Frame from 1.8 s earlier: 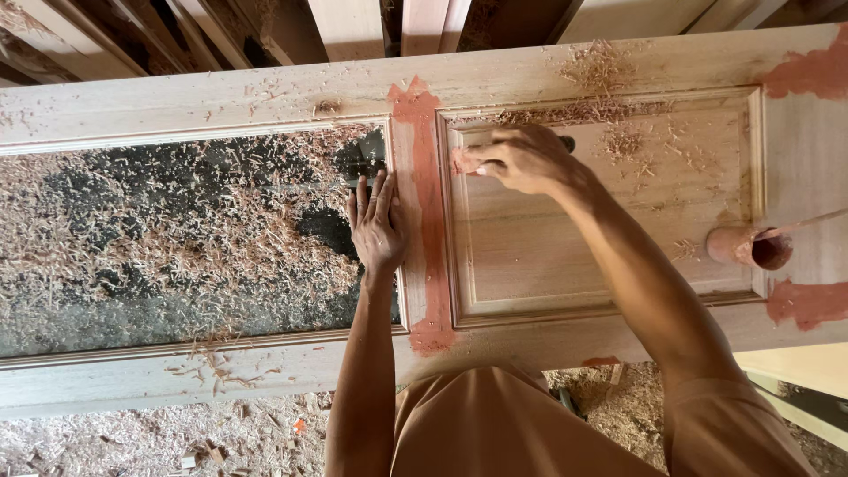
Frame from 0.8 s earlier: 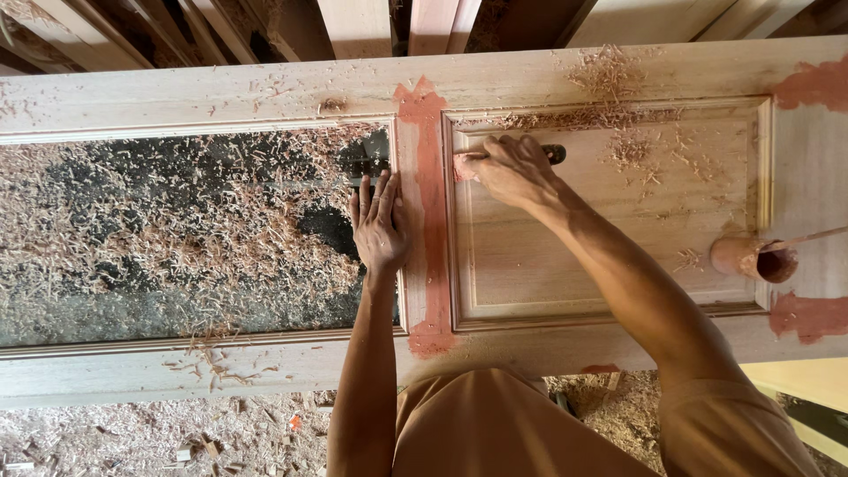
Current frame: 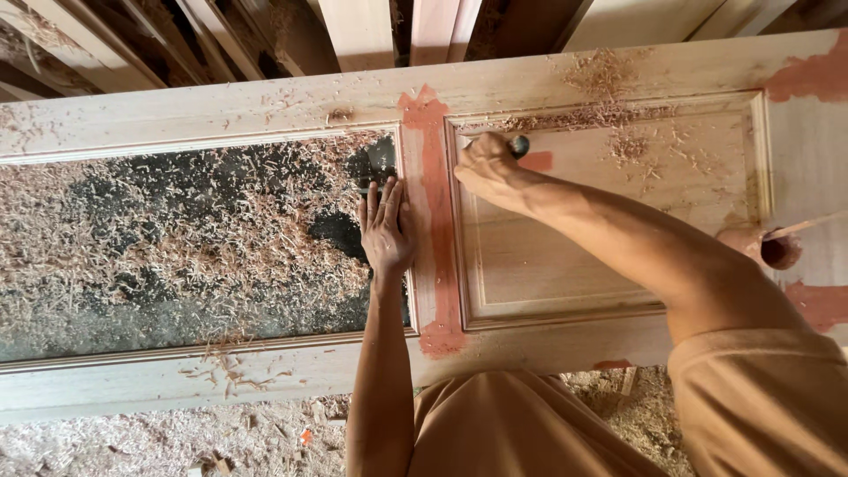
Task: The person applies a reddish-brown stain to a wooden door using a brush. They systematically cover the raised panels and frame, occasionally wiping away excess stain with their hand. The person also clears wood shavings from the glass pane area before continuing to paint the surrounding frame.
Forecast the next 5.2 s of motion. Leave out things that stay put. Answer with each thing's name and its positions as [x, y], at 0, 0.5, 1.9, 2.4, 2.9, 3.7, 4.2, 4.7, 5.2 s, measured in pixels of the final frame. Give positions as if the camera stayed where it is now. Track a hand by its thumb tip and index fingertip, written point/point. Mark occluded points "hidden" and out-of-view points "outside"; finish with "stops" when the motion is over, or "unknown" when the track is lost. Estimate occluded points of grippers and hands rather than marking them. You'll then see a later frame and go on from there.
putty knife with dark handle: [494, 154] [507, 153] [461, 160] [503, 167] [514, 163] [508, 189] [502, 231] [543, 304] [638, 347]
left hand: [402, 204]/[398, 180] [402, 204]/[397, 180] [403, 205]/[399, 183] [402, 204]/[397, 181] [401, 204]/[396, 180] [400, 203]/[395, 179] [401, 203]/[397, 180] [407, 193]/[401, 174] [494, 257]/[502, 250]
right hand: [479, 175]/[481, 180] [500, 154]/[497, 164] [464, 189]/[470, 188] [499, 172]/[495, 166] [492, 170]/[485, 173] [478, 189]/[470, 162] [478, 220]/[473, 200] [536, 318]/[528, 291] [635, 361]/[621, 352]

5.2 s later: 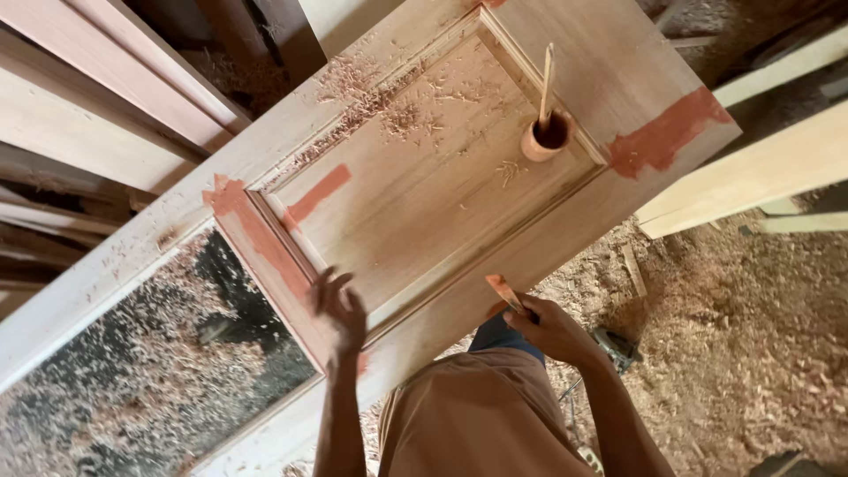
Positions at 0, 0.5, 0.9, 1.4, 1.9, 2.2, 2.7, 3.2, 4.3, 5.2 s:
putty knife with dark handle: [511, 299] [670, 226] [675, 196] [638, 184] [685, 160] [683, 141] [686, 141] [678, 135] [552, 139] [519, 149]
cup of reddish filler with stir stick: [545, 136] [564, 139] [429, 213] [403, 195] stops
left hand: [347, 289]/[349, 280] [571, 165]/[527, 134] [431, 219]/[400, 215] [453, 261]/[451, 265] [351, 127]/[325, 114] [585, 182]/[576, 159] [470, 94]/[440, 77] [521, 173]/[509, 142] [446, 137]/[425, 120] [444, 131]/[421, 113]
right hand: [510, 315]/[503, 310] [657, 234]/[654, 245] [666, 203]/[662, 215] [628, 189]/[626, 203] [675, 167]/[671, 177] [678, 148]/[673, 160] [680, 146]/[675, 158] [672, 143]/[667, 155] [555, 138]/[550, 139] [524, 164]/[519, 156]

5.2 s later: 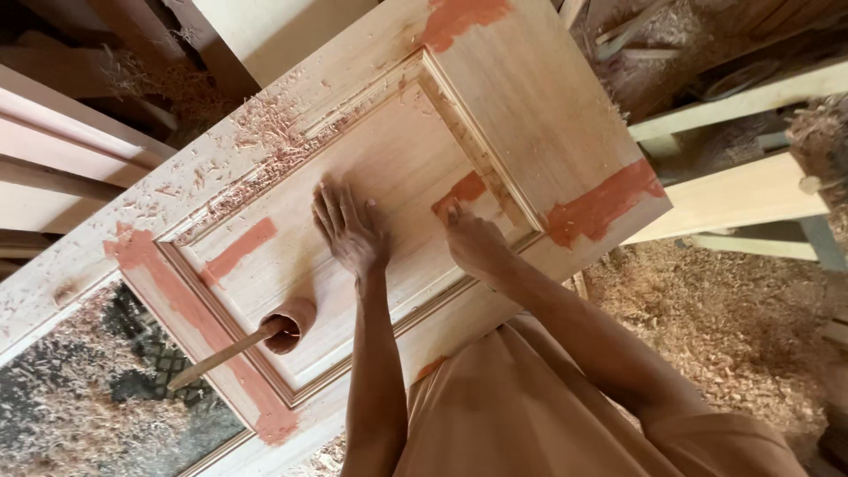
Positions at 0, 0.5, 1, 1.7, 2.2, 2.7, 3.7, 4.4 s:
putty knife with dark handle: [454, 216] [471, 200] [515, 175] [504, 198] [499, 212] [509, 232] [526, 217] [513, 215]
left hand: [367, 203]/[339, 184] [365, 206]/[339, 186] [360, 210]/[336, 189] [352, 215]/[326, 195] stops
right hand: [460, 234]/[455, 222] [460, 209]/[465, 206] [498, 183]/[505, 180] [503, 208]/[496, 204] [504, 223]/[494, 215] [491, 234]/[481, 223] [525, 224]/[510, 198] [521, 225]/[500, 198]

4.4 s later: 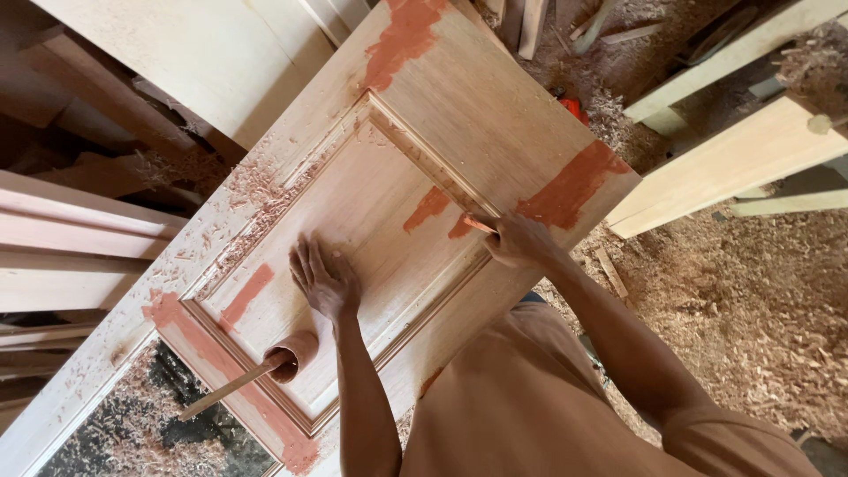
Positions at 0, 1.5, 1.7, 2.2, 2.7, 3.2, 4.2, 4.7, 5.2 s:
putty knife with dark handle: [485, 228] [555, 229] [568, 238] [585, 224] [652, 182] [616, 266] [641, 236] [614, 261] [527, 262]
right hand: [494, 237]/[470, 215] [543, 234]/[552, 250] [555, 247]/[560, 260] [580, 234]/[569, 238] [667, 189]/[654, 180] [608, 267]/[622, 246] [658, 235]/[646, 226] [626, 266]/[615, 257] [512, 243]/[517, 257]

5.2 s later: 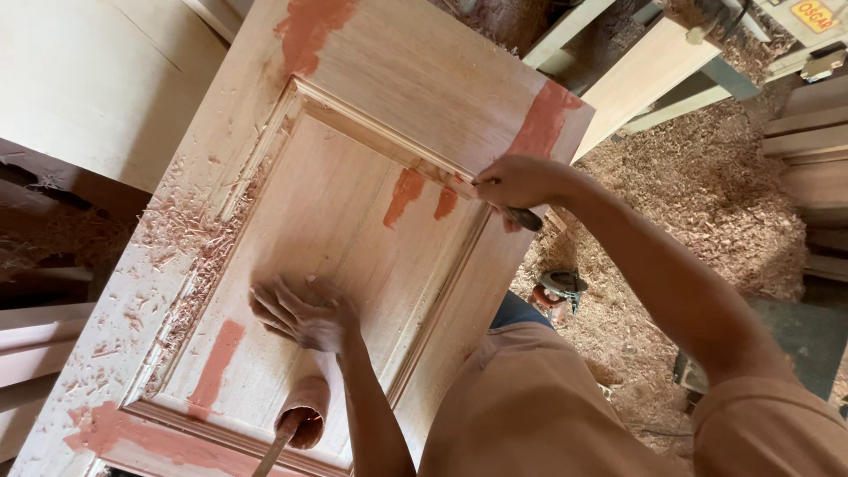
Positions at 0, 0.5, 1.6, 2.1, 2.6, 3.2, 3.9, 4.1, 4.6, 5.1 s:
putty knife with dark handle: [504, 204] [457, 190] [452, 180] [457, 172] [489, 158] [452, 206] [418, 227] [418, 223] [463, 194] [476, 162]
right hand: [482, 190]/[491, 204] [441, 185]/[451, 192] [441, 193]/[452, 196] [445, 185]/[458, 191] [459, 166]/[485, 174] [440, 190]/[436, 201] [415, 195]/[428, 195] [417, 191]/[428, 194] [444, 185]/[467, 200] [456, 182]/[461, 183]

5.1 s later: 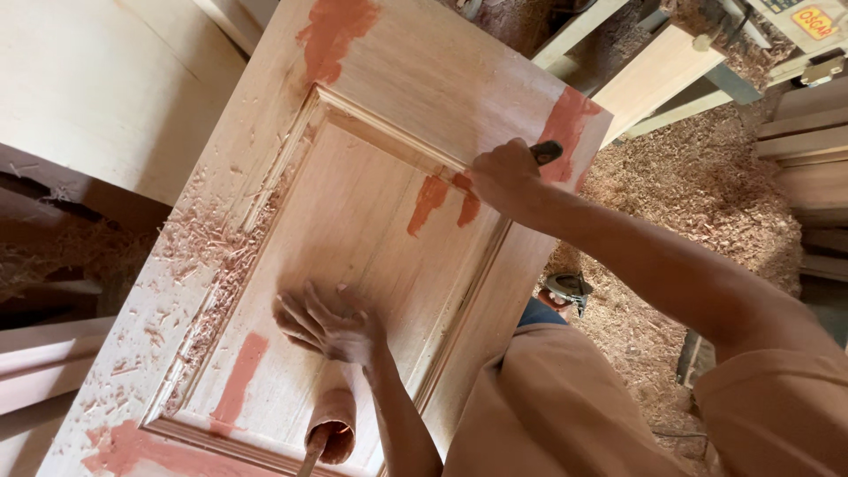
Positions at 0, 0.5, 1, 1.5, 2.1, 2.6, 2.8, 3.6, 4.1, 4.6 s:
putty knife with dark handle: [510, 164] [468, 184] [509, 157] [498, 170] [466, 176] [468, 141] [458, 147] [490, 128] [442, 190] [482, 147]
right hand: [489, 185]/[494, 185] [466, 197]/[469, 203] [472, 182]/[493, 177] [478, 182]/[477, 177] [450, 186]/[456, 192] [453, 158]/[465, 164] [449, 161]/[466, 169] [471, 154]/[482, 159] [441, 208]/[452, 204] [470, 164]/[480, 168]

